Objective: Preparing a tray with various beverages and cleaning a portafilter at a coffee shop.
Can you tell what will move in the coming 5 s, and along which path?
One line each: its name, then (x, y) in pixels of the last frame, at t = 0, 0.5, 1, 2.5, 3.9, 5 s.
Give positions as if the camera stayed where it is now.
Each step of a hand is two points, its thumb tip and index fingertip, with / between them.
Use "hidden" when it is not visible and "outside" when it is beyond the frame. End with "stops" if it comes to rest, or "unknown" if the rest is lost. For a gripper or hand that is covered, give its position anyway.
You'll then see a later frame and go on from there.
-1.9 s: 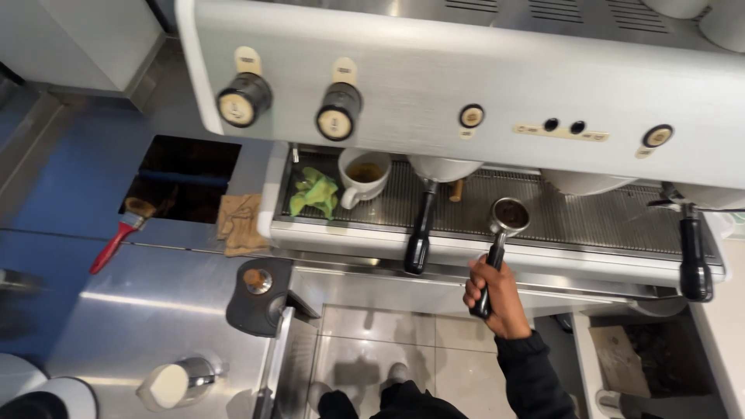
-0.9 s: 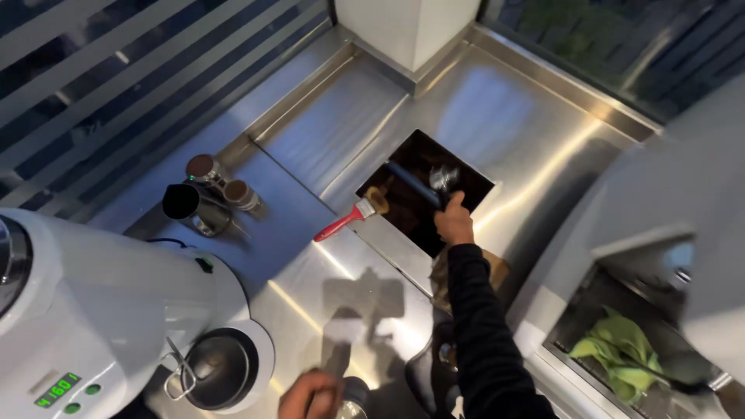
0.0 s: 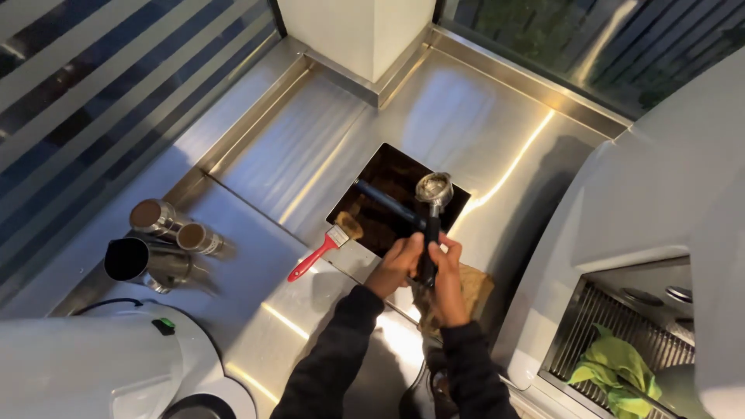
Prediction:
black-handled portafilter: (432, 221) (370, 194) (372, 205) (368, 199) (366, 202) (358, 186)
red-handled brush: (325, 247) (377, 230) (446, 208) (433, 173) (410, 179) (417, 182)
left hand: (419, 240)/(433, 248) (384, 215)/(376, 225) (385, 227)/(375, 234) (379, 216)/(364, 220) (369, 224)/(355, 224) (364, 209)/(355, 213)
right hand: (434, 247)/(437, 239) (358, 256)/(346, 253) (450, 253)/(452, 224) (438, 193)/(444, 197) (406, 192)/(413, 197) (413, 199)/(418, 206)

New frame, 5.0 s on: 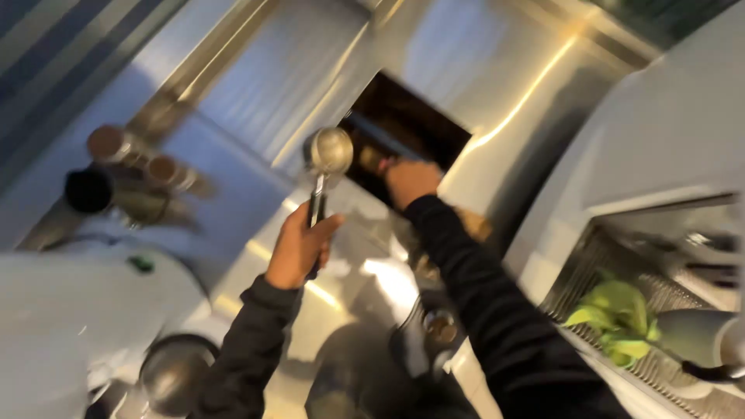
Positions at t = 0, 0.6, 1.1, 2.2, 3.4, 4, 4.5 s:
black-handled portafilter: (319, 192) (312, 224) (308, 228) (337, 241) (323, 208) (333, 245) (336, 225)
red-handled brush: (388, 165) (373, 167) (272, 298) stops
brown cloth: (463, 233) (463, 233) (441, 211) (358, 220) (339, 208) (346, 216) (363, 195)
left hand: (333, 219)/(322, 226) (307, 234)/(326, 255) (299, 247)/(321, 267) (350, 268)/(338, 272) (333, 242)/(323, 236) (344, 277)/(332, 277) (346, 259)/(333, 253)
right hand: (386, 177)/(393, 181) (393, 200)/(390, 180) (412, 237)/(418, 203) (358, 193)/(376, 197) (354, 211)/(349, 194) (361, 203)/(364, 196) (367, 189)/(374, 189)

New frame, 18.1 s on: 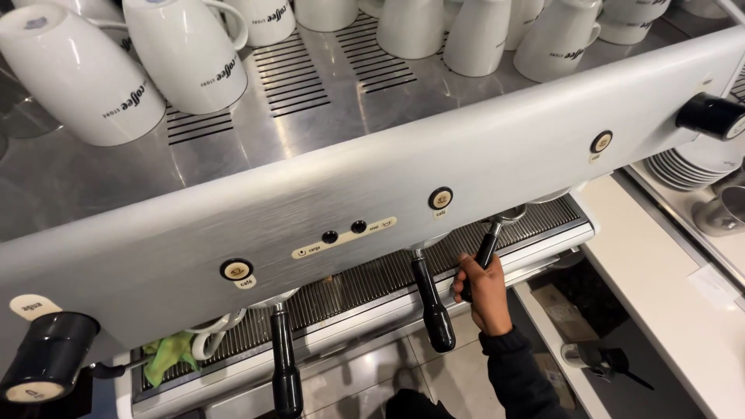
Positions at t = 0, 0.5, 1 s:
black-handled portafilter: (489, 244) (506, 244) (551, 283)
right hand: (463, 255)/(471, 260) (481, 248)/(489, 251) (534, 302)/(531, 289)

